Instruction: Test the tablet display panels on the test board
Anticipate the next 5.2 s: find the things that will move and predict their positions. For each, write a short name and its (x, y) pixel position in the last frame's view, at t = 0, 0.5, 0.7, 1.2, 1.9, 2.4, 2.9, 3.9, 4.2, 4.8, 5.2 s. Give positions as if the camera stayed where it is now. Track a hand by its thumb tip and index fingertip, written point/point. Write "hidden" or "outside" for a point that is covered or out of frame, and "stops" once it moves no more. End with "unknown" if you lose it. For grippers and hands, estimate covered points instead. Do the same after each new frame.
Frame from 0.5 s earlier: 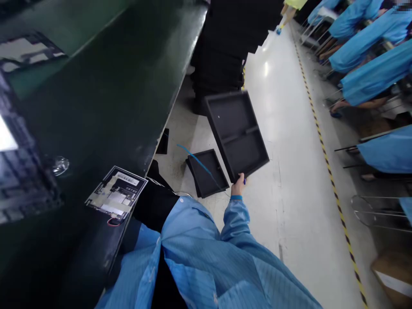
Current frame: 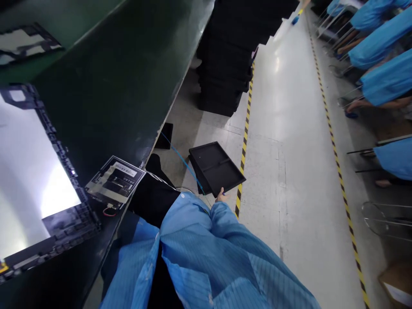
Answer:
tablet display panel: hidden outside (21, 237) (30, 222) (27, 217) (45, 215) outside (19, 221) (17, 223) (22, 221) (26, 220)
blue pen: (236, 169) (222, 157) (156, 178) (70, 232) (65, 219) (30, 202) outside (116, 170) (117, 170) (101, 175) (108, 175)
black foam tray: (217, 167) (190, 170) stops
right hand: (221, 182)/(225, 182) (209, 144)/(210, 139) (142, 173)/(141, 169) (18, 257)/(43, 245) (33, 238)/(56, 234) (5, 216)/outside outside (99, 184)/(95, 169) (98, 185)/(95, 170) (76, 188)/(78, 162) (88, 190)/(83, 165)

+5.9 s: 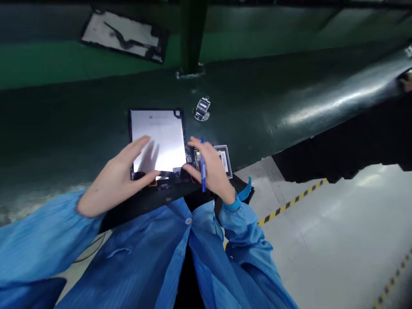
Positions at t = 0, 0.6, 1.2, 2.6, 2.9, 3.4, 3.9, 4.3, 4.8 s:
tablet display panel: (159, 144) (193, 142) (150, 145) (153, 150) (155, 149) (159, 149) (165, 155) (163, 152) (161, 152)
blue pen: (203, 165) (225, 147) (204, 158) (199, 187) (177, 193) (216, 155) (213, 145) (200, 182) (217, 179)
clear protective film: hidden hidden (150, 145) (153, 150) (155, 149) (159, 149) (158, 150) (145, 147) (143, 165)
left hand: (161, 171)/(152, 142) (163, 154)/(184, 151) (118, 131)/(142, 138) (118, 140)/(138, 146) (120, 142)/(147, 147) (120, 148)/(140, 146) (126, 153)/(148, 156) (122, 151)/(145, 155) (121, 148)/(142, 151)
right hand: (187, 162)/(190, 143) (202, 139)/(209, 105) (185, 146)/(194, 113) (179, 179)/(173, 169) (162, 184)/(156, 180) (206, 137)/(195, 127) (193, 134)/(196, 140) (175, 174)/(182, 177) (178, 186)/(189, 188)

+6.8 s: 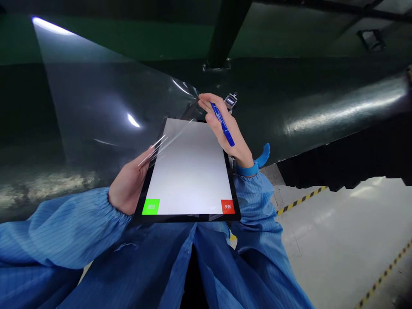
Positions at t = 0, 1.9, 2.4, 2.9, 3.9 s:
tablet display panel: (191, 167) hidden hidden (177, 151) hidden
blue pen: (222, 124) (244, 164) (242, 163) (224, 163) (235, 121)
clear protective film: (113, 103) hidden hidden (177, 150) hidden
right hand: (205, 114)/(199, 95) (238, 153)/(233, 152) (236, 152)/(233, 150) (217, 162)/(219, 155) (233, 108)/(232, 104)

